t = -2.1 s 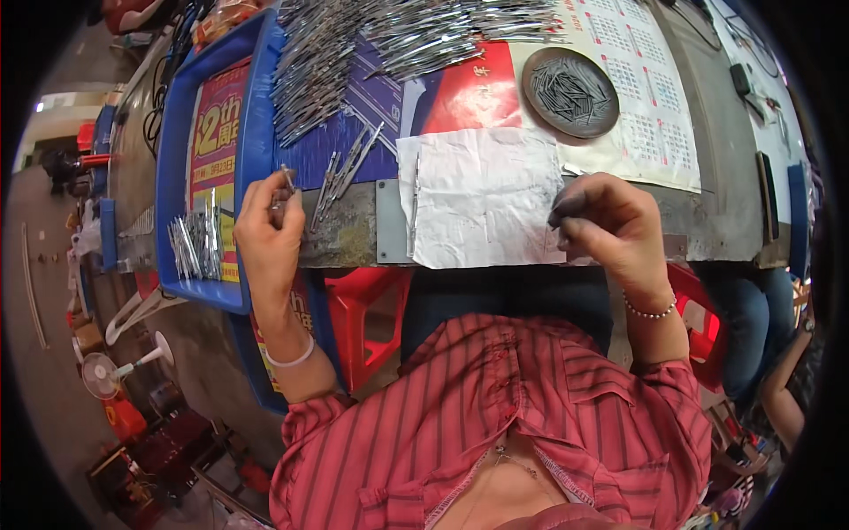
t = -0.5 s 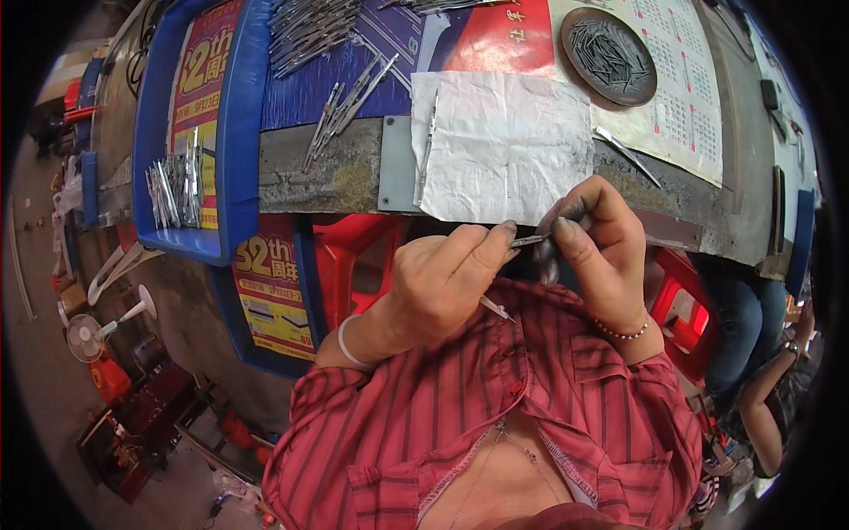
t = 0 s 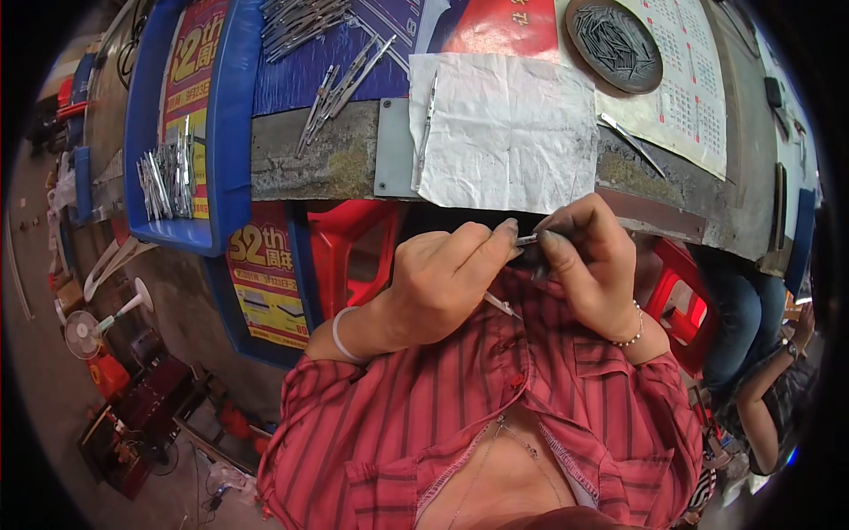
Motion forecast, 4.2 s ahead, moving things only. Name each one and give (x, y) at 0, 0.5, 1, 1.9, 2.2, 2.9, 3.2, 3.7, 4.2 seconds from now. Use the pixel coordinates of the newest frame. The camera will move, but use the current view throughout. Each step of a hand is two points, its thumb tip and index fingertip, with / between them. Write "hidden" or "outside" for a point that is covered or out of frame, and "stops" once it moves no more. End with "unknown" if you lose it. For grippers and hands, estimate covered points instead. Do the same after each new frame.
pair of slim metal handles: (504, 269) (518, 266) (545, 248) hidden hidden hidden hidden hidden hidden
slim metal handle: hidden hidden hidden hidden hidden hidden hidden (348, 105) (327, 148)
left hand: (498, 254)/(510, 230) (511, 252)/(522, 226) (537, 237)/(550, 213) unknown
right hand: (548, 236)/(555, 231) (562, 220)/(559, 220) (594, 204)/(585, 205) (618, 224)/(628, 221) (609, 227)/(627, 222) (632, 208)/(639, 203) (645, 198)/(645, 191) (650, 196)/(650, 188) (666, 68)/(669, 60)

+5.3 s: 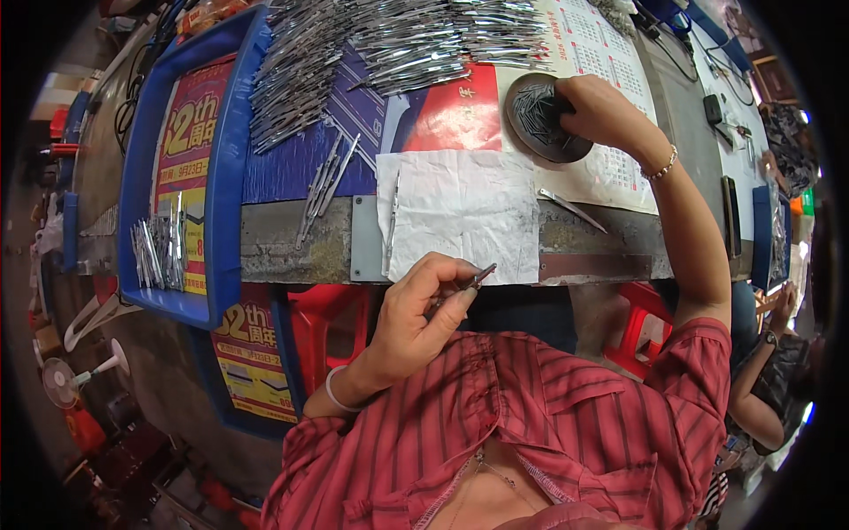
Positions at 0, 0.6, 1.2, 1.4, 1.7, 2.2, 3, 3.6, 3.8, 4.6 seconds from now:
slim metal handle: (464, 285) (477, 287) (475, 296) (472, 293) (473, 295) (472, 292) (460, 283) (300, 192) hidden hidden
left hand: (464, 296)/(469, 275) (483, 295)/(481, 279) (482, 305)/(482, 290) (480, 302)/(479, 289) (480, 304)/(479, 290) (468, 301)/(465, 285) (451, 296)/(451, 276) (310, 194)/(302, 181) (306, 193)/(298, 187) (290, 212)/(280, 204)
right hand: (571, 117)/(572, 106) (537, 239)/(518, 216) (523, 254)/(519, 257) (517, 254)/(513, 257) (513, 254)/(512, 255) (509, 270)/(507, 267) (493, 258)/(489, 261) (531, 263)/(528, 259) (545, 257)/(541, 254) (571, 114)/(570, 101)

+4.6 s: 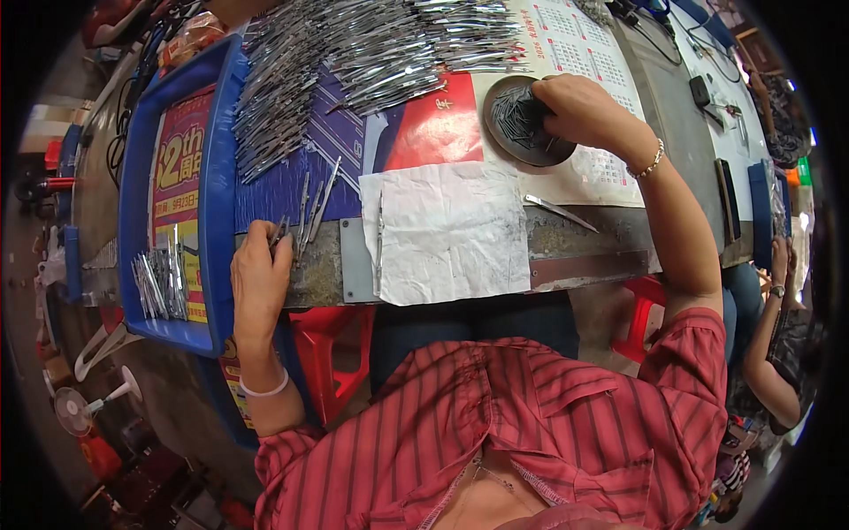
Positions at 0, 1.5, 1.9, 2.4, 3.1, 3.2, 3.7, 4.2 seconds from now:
slim metal handle: hidden (444, 314) (445, 319) (449, 333) (450, 324) (452, 327) (468, 337) (472, 328)
slim metal handle: (280, 232) (472, 297) (470, 305) (470, 308) (473, 298) (473, 299) (473, 302) (480, 296)
left hand: (281, 238)/(270, 231) (464, 305)/(470, 287) (463, 311)/(467, 296) (449, 319)/(464, 297) (458, 311)/(462, 293) (458, 311)/(461, 293) (453, 316)/(462, 294) (462, 308)/(465, 290)
right hand: (552, 113)/(549, 99) (522, 292)/(508, 280) (514, 300)/(506, 268) (541, 256)/(493, 234) (509, 297)/(502, 279) stops

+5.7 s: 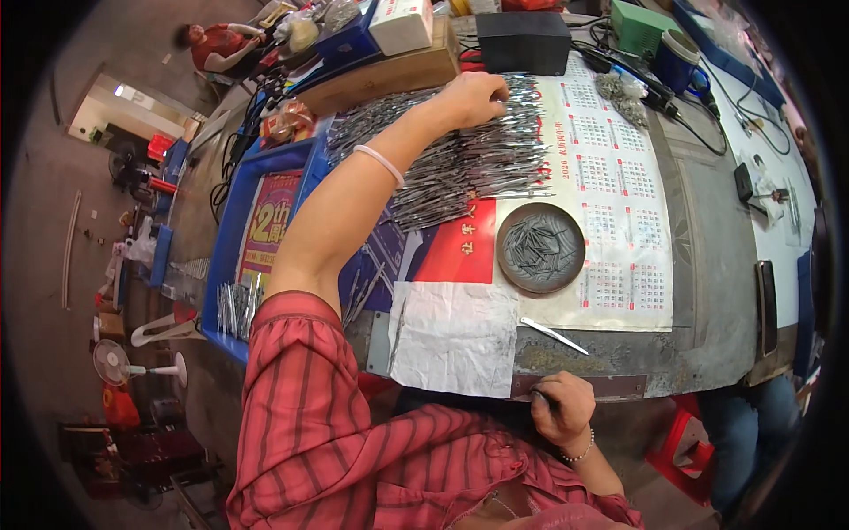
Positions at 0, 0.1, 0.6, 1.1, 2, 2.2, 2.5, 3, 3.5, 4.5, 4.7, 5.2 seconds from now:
slim metal handle: hidden hidden hidden (358, 293) (337, 353) (390, 388) (438, 389) (444, 399) stops
left hand: (500, 110)/(499, 98) (483, 105)/(483, 92) (322, 271)/(324, 263) (354, 290)/(354, 274) (340, 358)/(343, 329) (391, 396)/(406, 375) (433, 401)/(451, 383) (448, 406)/(454, 394) (446, 408)/(449, 396) stops
right hand: (533, 395)/(538, 390) (534, 392)/(538, 387) (549, 377)/(551, 375) (558, 372)/(557, 371) (580, 230)/(571, 216) (572, 223)/(567, 216) (550, 266)/(550, 254) (479, 401)/(470, 388) (474, 402)/(470, 383) (468, 402)/(467, 381) stops

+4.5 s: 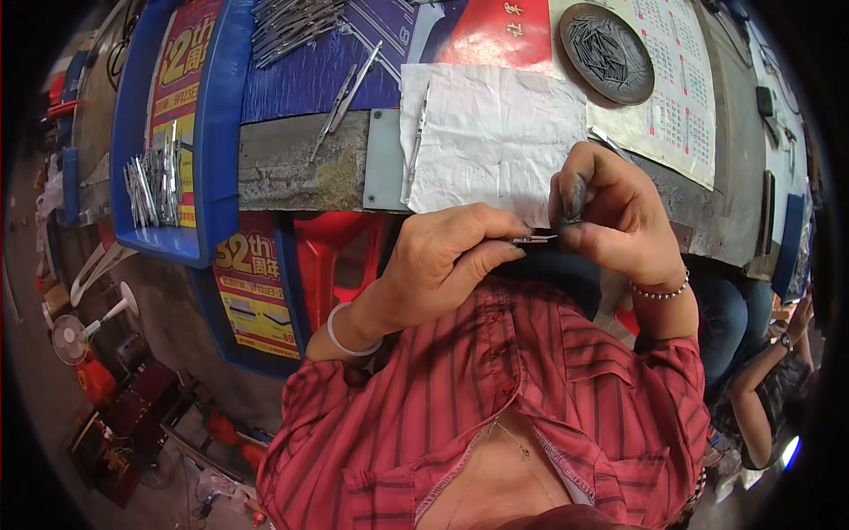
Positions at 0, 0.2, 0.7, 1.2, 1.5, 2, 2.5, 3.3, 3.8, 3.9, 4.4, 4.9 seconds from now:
slim metal handle: (515, 240) (517, 237) (517, 241) (518, 254) (524, 241) (521, 241) (513, 224) (409, 229) (342, 234) (371, 243) (460, 244) (470, 258)
slim metal handle: (333, 111) (333, 111) (333, 111) (333, 111) (333, 111) (333, 111) (333, 111) (324, 97) (383, 193) (415, 199) (496, 220) (516, 229)
left hand: (509, 245)/(516, 230) (508, 244)/(515, 230) (507, 250)/(514, 231) (516, 266)/(523, 247) (513, 256)/(514, 236) (502, 256)/(511, 235) (489, 237)/(494, 216) (335, 103)/(317, 104) (383, 205)/(378, 179) (414, 218)/(409, 195) (499, 232)/(502, 212) (507, 239)/(512, 220)
right hand: (573, 238)/(568, 206) (580, 238)/(577, 204) (578, 245)/(576, 213) (569, 258)/(578, 235) (565, 236)/(570, 222) (550, 234)/(558, 234) (548, 213)/(547, 216) (650, 78)/(652, 68) (613, 44)/(615, 33) (611, 44)/(614, 32) (632, 136)/(623, 118) (586, 235)/(581, 200)

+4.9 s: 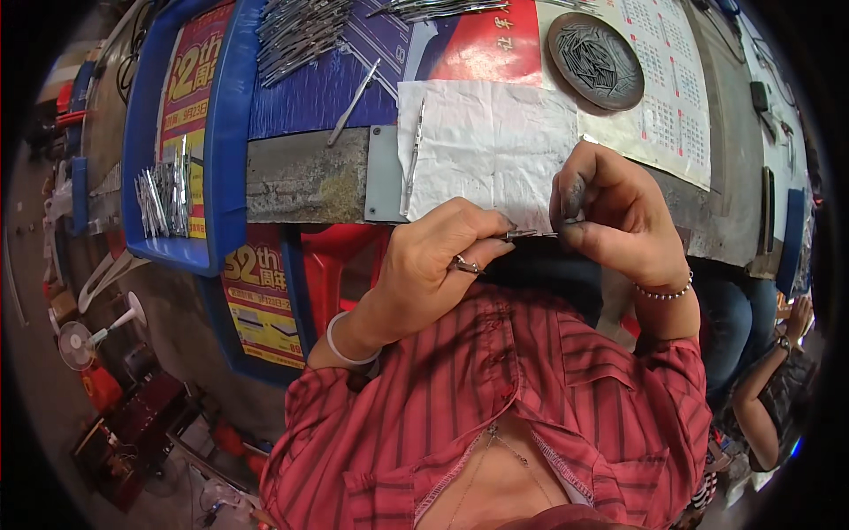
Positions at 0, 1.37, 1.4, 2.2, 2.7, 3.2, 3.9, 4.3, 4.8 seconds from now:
slim metal handle: (464, 265) (456, 270) (456, 270) (471, 292) (495, 303) (532, 296) (545, 38) outside hidden
slim metal handle: (507, 236) (500, 245) (501, 245) (494, 241) (508, 243) (547, 237) (568, 34) outside hidden
left hand: (500, 246)/(504, 228) (492, 253)/(495, 237) (492, 254)/(496, 238) (475, 254)/(485, 234) (481, 265)/(496, 233) (519, 255)/(534, 226) (567, 47)/(558, 34) outside outside
right hand: (574, 238)/(568, 205) (564, 248)/(562, 211) (563, 249)/(562, 212) (540, 239)/(545, 225) (543, 242)/(552, 238) (573, 233)/(575, 235) (624, 232)/(636, 223) (606, 235)/(623, 230) (610, 239)/(628, 233)

